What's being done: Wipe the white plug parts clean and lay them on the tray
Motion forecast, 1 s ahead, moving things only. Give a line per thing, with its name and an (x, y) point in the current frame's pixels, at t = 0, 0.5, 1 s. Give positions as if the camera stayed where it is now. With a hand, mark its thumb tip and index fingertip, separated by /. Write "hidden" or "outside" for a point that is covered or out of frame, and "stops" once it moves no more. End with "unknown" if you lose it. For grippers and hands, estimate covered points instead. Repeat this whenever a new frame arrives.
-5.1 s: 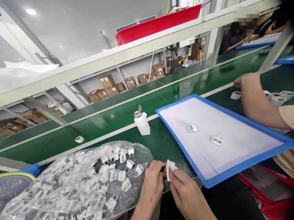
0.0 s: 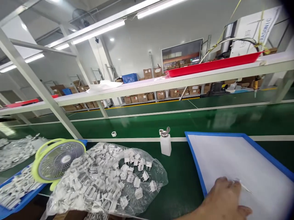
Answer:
white plug part: (146, 176) (159, 182) (176, 189)
left hand: (247, 209)/(244, 191) (148, 178)/(153, 177) (170, 195)/(178, 184)

